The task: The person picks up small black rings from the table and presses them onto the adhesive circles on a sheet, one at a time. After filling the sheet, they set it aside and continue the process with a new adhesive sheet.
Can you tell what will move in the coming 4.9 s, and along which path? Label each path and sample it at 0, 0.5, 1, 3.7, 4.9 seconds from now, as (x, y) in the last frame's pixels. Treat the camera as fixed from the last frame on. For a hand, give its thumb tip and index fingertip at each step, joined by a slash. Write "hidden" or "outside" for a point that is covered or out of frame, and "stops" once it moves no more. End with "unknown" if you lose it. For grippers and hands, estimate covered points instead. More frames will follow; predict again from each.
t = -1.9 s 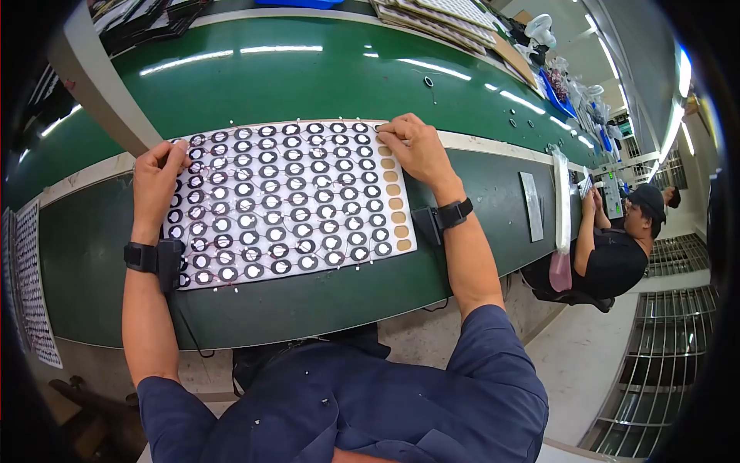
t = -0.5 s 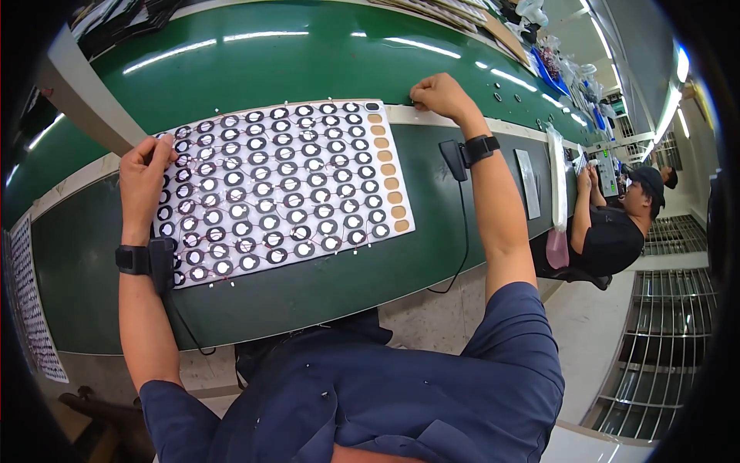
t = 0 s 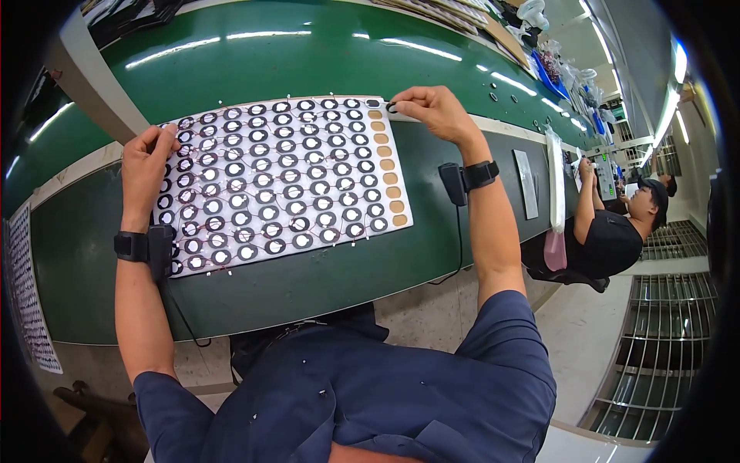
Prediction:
small black oval ring: (392, 106) (374, 113) stops
right hand: (399, 108)/(397, 104) (383, 108)/(379, 106) (381, 116)/(375, 112) (379, 117)/(379, 110) (376, 106)/(373, 101)

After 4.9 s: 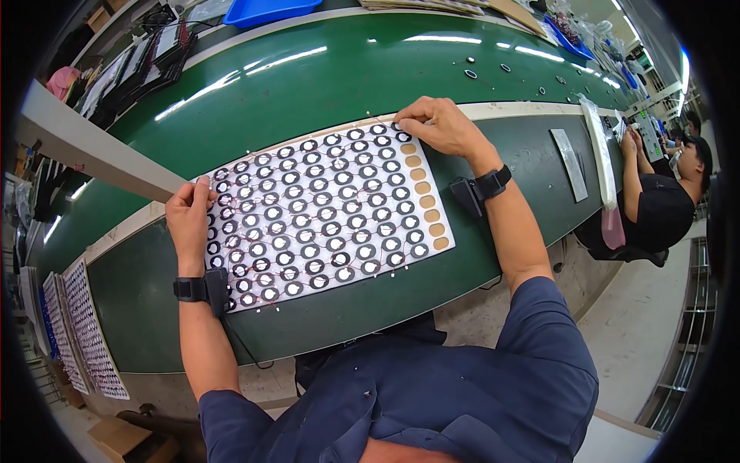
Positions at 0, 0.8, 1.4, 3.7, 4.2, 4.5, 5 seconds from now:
small black oval ring: (471, 74) (471, 74) (450, 70) (408, 148) stops
small black oval ring: (471, 60) (471, 60) (471, 60) (471, 60) (418, 78) (408, 161) (411, 160)
right hand: (402, 124)/(399, 119) (403, 129)/(400, 129) (451, 66)/(453, 67) (426, 84)/(422, 80) (430, 76)/(427, 78) (419, 154)/(417, 155) (417, 182)/(414, 168)

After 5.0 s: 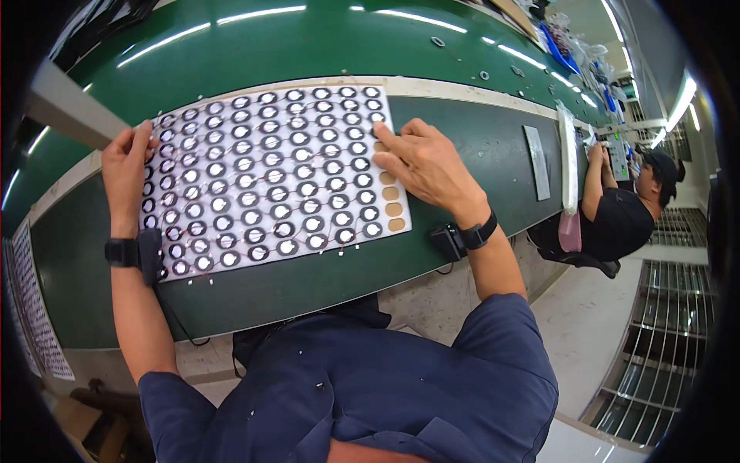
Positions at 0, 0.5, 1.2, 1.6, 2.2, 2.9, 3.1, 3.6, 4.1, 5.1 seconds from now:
small black oval ring: (437, 42) (429, 41) (417, 94) (380, 148) stops
small black oval ring: (484, 75) (484, 75) (484, 75) (484, 75) (484, 75) (454, 78) (424, 103) (379, 167) stops
small black oval ring: (519, 94) (519, 94) (519, 94) (519, 94) (519, 94) (519, 94) (519, 94) (519, 94) (519, 94) (418, 152)
right hand: (380, 156)/(378, 141) (428, 40)/(428, 35) (424, 92)/(420, 87) (392, 152)/(388, 142) (389, 165)/(384, 152) (455, 72)/(453, 67) (436, 104)/(433, 97) (387, 172)/(385, 161) (413, 150)/(406, 136) (427, 141)/(422, 149)

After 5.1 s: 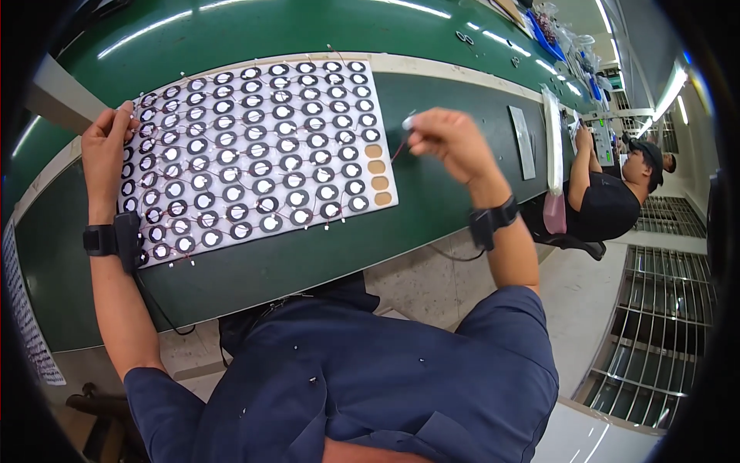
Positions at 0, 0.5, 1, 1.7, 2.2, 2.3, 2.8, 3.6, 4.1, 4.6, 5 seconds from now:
small black oval ring: (409, 123) (383, 159) (372, 157) (375, 150) stops
small black oval ring: (461, 36) (461, 36) (461, 36) (461, 36) (439, 30) (438, 32) (409, 159) (379, 167) stops
small black oval ring: (468, 41) (468, 41) (468, 41) (468, 41) (468, 41) (468, 41) (468, 41) (468, 41) (468, 41) (411, 22) (383, 188)
right hand: (416, 116)/(410, 124) (396, 160)/(389, 148) (382, 160)/(380, 153) (439, 64)/(438, 60) (437, 30)/(441, 31) (438, 28)/(443, 28) (420, 153)/(413, 139) (388, 174)/(384, 163) (440, 37)/(437, 26) (422, 33)/(420, 14) (401, 184)/(397, 172)

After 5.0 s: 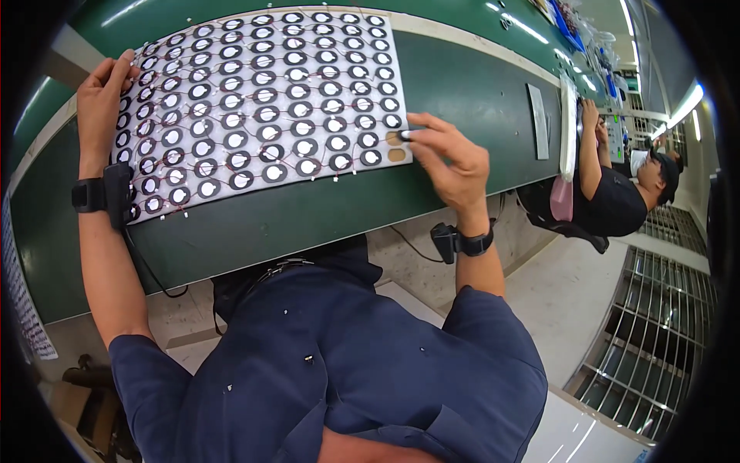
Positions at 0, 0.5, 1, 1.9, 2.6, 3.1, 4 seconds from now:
small black oval ring: (505, 23) (505, 23) (505, 23) (505, 23) (486, 10) (474, 14) (398, 156)
left hand: (130, 55)/(132, 73) (130, 55)/(132, 73) (129, 57)/(132, 74) (129, 57)/(131, 72) (124, 63)/(127, 84) (128, 64)/(128, 89) (129, 53)/(133, 69)
right hand: (416, 144)/(413, 131) (405, 152)/(401, 138) (408, 150)/(406, 134) (407, 151)/(404, 140) (487, 19)/(485, 30) (475, 29)/(471, 27) (410, 164)/(406, 150)

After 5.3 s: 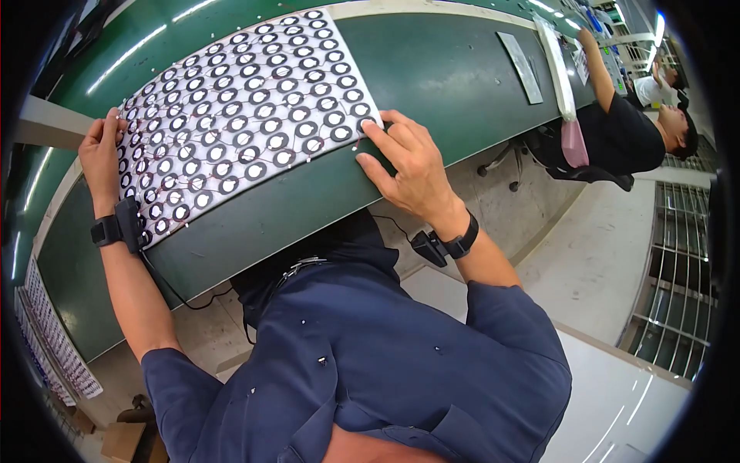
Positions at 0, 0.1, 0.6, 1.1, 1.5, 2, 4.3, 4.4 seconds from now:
white sheet with oval slots: (237, 113) (237, 113) (237, 113) (233, 122) (227, 113) (231, 131) hidden hidden
small black oval ring: (314, 15) (314, 15) (314, 15) (319, 25) (328, 30) (326, 27) hidden hidden
small black oval ring: (318, 24) (318, 24) (318, 24) (324, 33) (334, 40) (333, 35) hidden hidden
small black oval ring: (324, 34) (324, 34) (324, 34) (329, 45) (343, 49) (340, 45) hidden hidden
small black oval ring: (328, 45) (328, 45) (328, 45) (331, 57) (346, 61) (346, 58) hidden hidden
small black oval ring: (334, 57) (334, 57) (334, 57) (337, 69) (355, 72) (354, 71) hidden hidden
small black oval ring: (341, 68) (341, 68) (341, 68) (343, 82) (361, 85) (362, 87) hidden hidden
small black oval ring: (347, 82) (347, 82) (347, 82) (349, 94) (369, 99) (369, 101) hidden hidden
small black oval ring: (353, 96) (353, 96) (353, 96) (355, 109) (374, 112) (378, 118) hidden hidden
small black oval ring: (360, 110) (360, 110) (360, 110) (365, 123) (382, 120) (388, 134) hidden hidden
small black oval ring: (367, 125) (365, 129) (363, 122) (376, 133) (391, 126) (403, 143) hidden hidden
left hand: (115, 116)/(123, 125) (116, 116)/(124, 124) (115, 113)/(123, 121) (131, 148)/(140, 168) (100, 166)/(120, 164) (119, 192)/(141, 173) (134, 275)/(125, 277) (143, 253)/(137, 265)
right hand: (367, 164)/(367, 126) (367, 163)/(366, 127) (360, 161)/(346, 128) (377, 76)/(382, 95) (388, 67)/(375, 77) (395, 80)/(378, 81) outside outside

